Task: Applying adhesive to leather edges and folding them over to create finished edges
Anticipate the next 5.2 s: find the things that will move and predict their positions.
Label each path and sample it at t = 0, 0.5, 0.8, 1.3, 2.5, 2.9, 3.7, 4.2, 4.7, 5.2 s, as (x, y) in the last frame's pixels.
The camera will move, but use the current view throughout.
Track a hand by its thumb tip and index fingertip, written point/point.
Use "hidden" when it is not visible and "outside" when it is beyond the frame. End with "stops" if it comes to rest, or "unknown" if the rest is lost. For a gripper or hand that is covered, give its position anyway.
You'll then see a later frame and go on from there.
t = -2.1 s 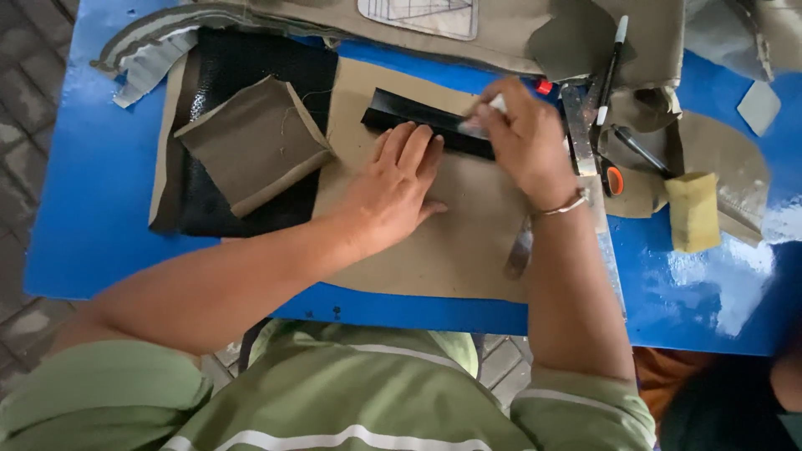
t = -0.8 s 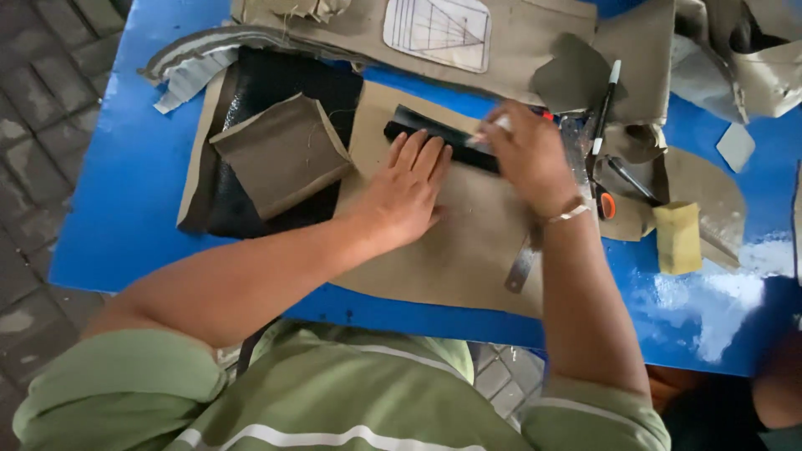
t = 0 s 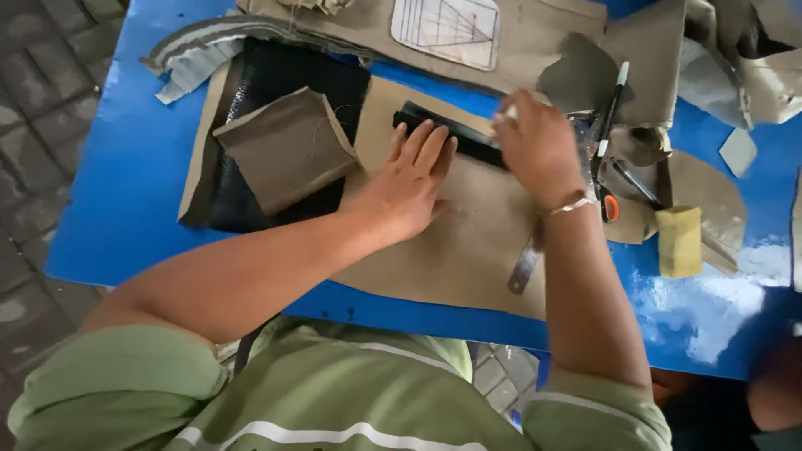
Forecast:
black leather piece with grey backing: (456, 135) (426, 125) (458, 138) (454, 136) (521, 78) (472, 96) (464, 124) (450, 119) stops
small white glue tube: (505, 118) (426, 90) (499, 119) hidden hidden hidden hidden (487, 178) (432, 153) (428, 158)
left hand: (449, 202)/(453, 141) (458, 198)/(451, 140) (443, 196)/(455, 134) (432, 168)/(450, 153) unknown
right hand: (500, 117)/(500, 115) (422, 88)/(422, 89) (493, 119)/(498, 116) (464, 141)/(460, 127) (501, 134)/(507, 133) (480, 164)/(476, 168) (485, 202)/(478, 192) (491, 135)/(483, 121) (419, 151)/(426, 134) (413, 154)/(419, 157)

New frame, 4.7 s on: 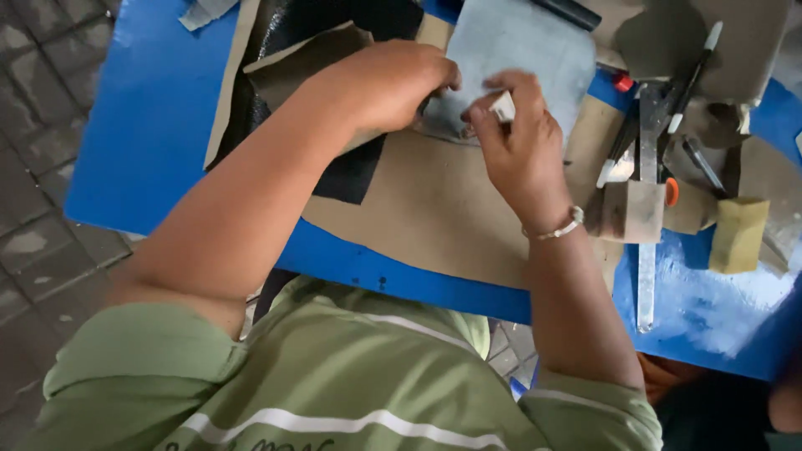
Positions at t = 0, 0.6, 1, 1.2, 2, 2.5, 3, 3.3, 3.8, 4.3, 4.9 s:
small white glue tube: (493, 113) (487, 118) (499, 126) (522, 119) (553, 130) (580, 137) (563, 132) (524, 136) (475, 136) (482, 126) (535, 127)
left hand: (411, 112)/(457, 86) (412, 111)/(454, 91) (412, 116)/(452, 93) (416, 128)/(453, 90) (414, 129)/(452, 91) (413, 128)/(454, 92) (407, 113)/(450, 134) (407, 116)/(451, 128) (409, 112)/(450, 111) (408, 110)/(444, 114) (404, 114)/(443, 129)
right hand: (478, 110)/(489, 90) (470, 113)/(475, 116) (487, 122)/(489, 126) (505, 113)/(510, 118) (544, 128)/(545, 130) (571, 132)/(569, 137) (551, 129)/(550, 136) (509, 128)/(513, 129) (462, 137)/(458, 126) (464, 128)/(466, 124) (519, 125)/(524, 125)

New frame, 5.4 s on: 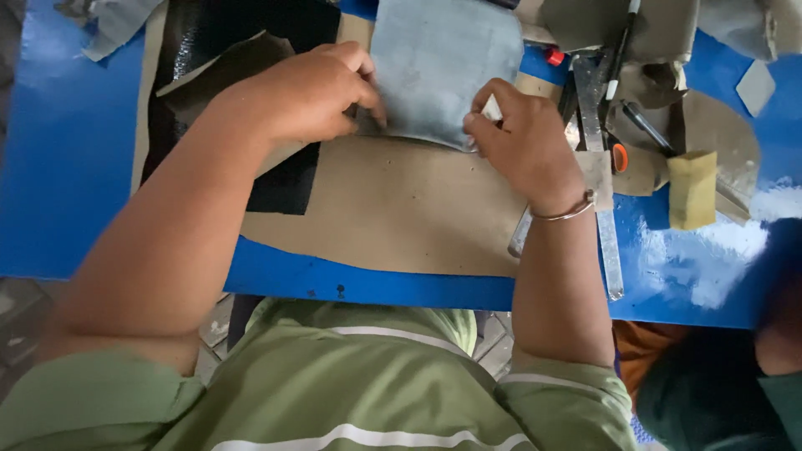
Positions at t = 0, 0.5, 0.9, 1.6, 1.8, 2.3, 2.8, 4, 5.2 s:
small white glue tube: (487, 115) (496, 110) (422, 115) (389, 117) (398, 116) (455, 107) (500, 109) (487, 128) (468, 127)
left hand: (344, 122)/(381, 126) (346, 122)/(381, 119) (356, 123)/(379, 101) (370, 128)/(376, 112) (375, 129)/(381, 107) (375, 132)/(389, 101) (388, 152)/(398, 125) (373, 121)/(388, 116) (387, 122)/(406, 133)
right hand: (477, 121)/(479, 124) (486, 119)/(490, 121) (407, 113)/(410, 114) (374, 118)/(374, 114) (386, 117)/(387, 115) (441, 115)/(445, 115) (493, 119)/(491, 119) (482, 140)/(477, 133) (474, 139)/(465, 131)

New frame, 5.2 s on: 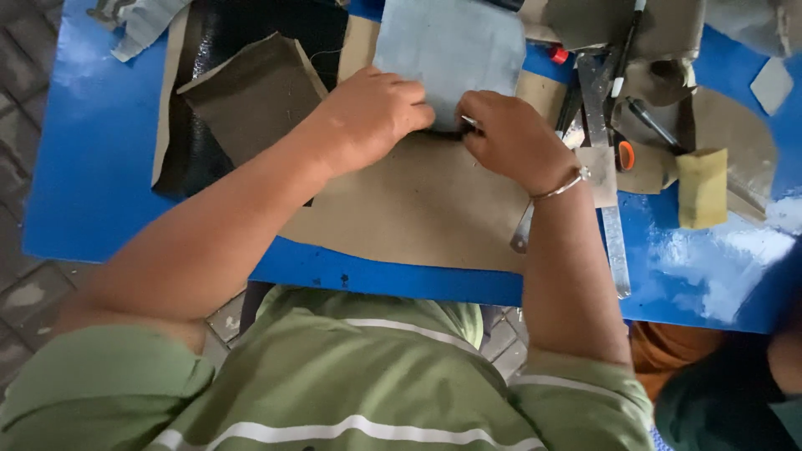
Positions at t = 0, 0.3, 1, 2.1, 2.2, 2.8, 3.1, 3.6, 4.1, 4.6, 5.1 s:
small white glue tube: (470, 123) (469, 134) (474, 138) (477, 140) (474, 140) (477, 132) (480, 132) (483, 136) (482, 146) (475, 147) (483, 146)
left hand: (392, 117)/(410, 129) (388, 134)/(393, 142) (405, 118)/(400, 127) (411, 123)/(414, 124) (406, 120)/(411, 123) (419, 118)/(405, 133) (416, 120)/(404, 121) (438, 174)/(439, 124) (417, 123)/(401, 140) (400, 136)/(414, 135) (426, 174)/(440, 140)
right hand: (476, 134)/(467, 126) (467, 145)/(462, 132) (467, 139)/(471, 134) (479, 135)/(474, 130) (473, 136)/(473, 128) (471, 135)/(474, 124) (468, 136)/(475, 129) (470, 141)/(477, 128) (467, 153)/(477, 144) (474, 144)/(465, 138) (470, 147)/(472, 137)

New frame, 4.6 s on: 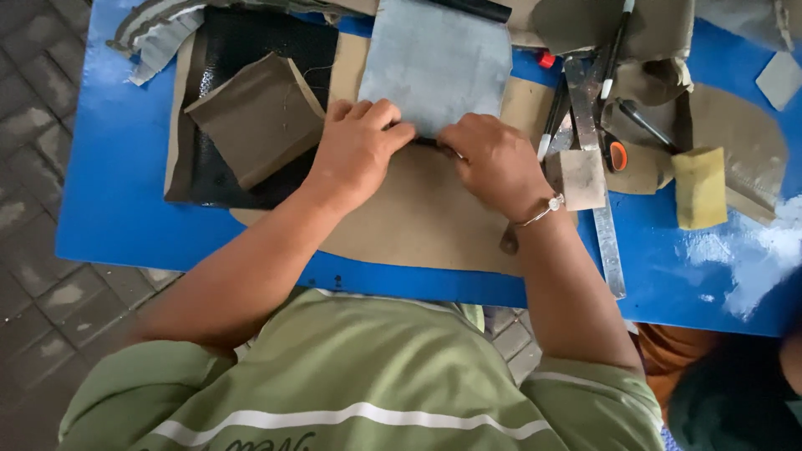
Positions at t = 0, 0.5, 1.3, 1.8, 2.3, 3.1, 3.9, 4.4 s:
left hand: (388, 144)/(400, 142) (412, 179)/(424, 146) (424, 186)/(433, 143) (404, 150)/(399, 141) (408, 133)/(394, 136) (378, 126)/(402, 119) (378, 117)/(372, 117) (379, 122)/(368, 119)
right hand: (456, 150)/(447, 145) (453, 153)/(454, 143) (455, 151)/(454, 137) (455, 154)/(463, 148) (463, 144)/(465, 147) (473, 141)/(462, 140) stops

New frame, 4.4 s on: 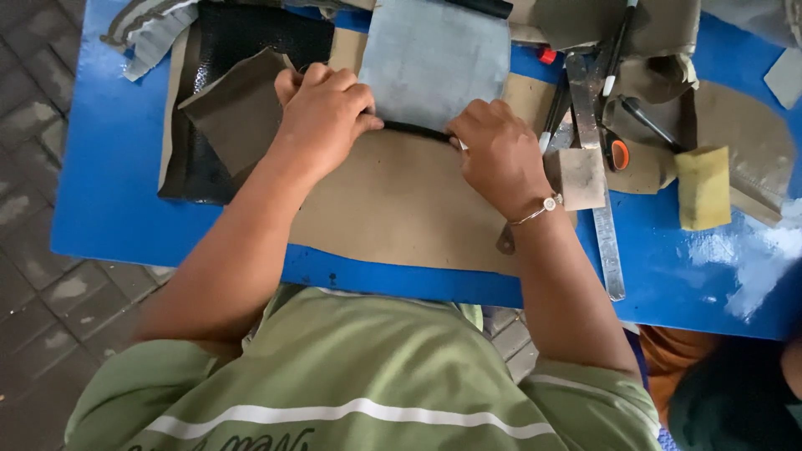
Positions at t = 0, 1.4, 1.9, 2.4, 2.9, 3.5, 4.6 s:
small white glue tube: (461, 144) (411, 95) (353, 96) (486, 123) (343, 98) (506, 115) (457, 153)
left hand: (376, 119)/(364, 116) (442, 194)/(424, 135) (442, 189)/(415, 138) (444, 198)/(426, 135) (436, 194)/(421, 157) (431, 190)/(426, 132) (395, 130)/(393, 138)
right hand: (465, 139)/(457, 135) (403, 66)/(399, 85) (334, 72)/(350, 93) (467, 104)/(470, 124) (313, 81)/(331, 84) (480, 105)/(494, 116) (448, 154)/(450, 144)

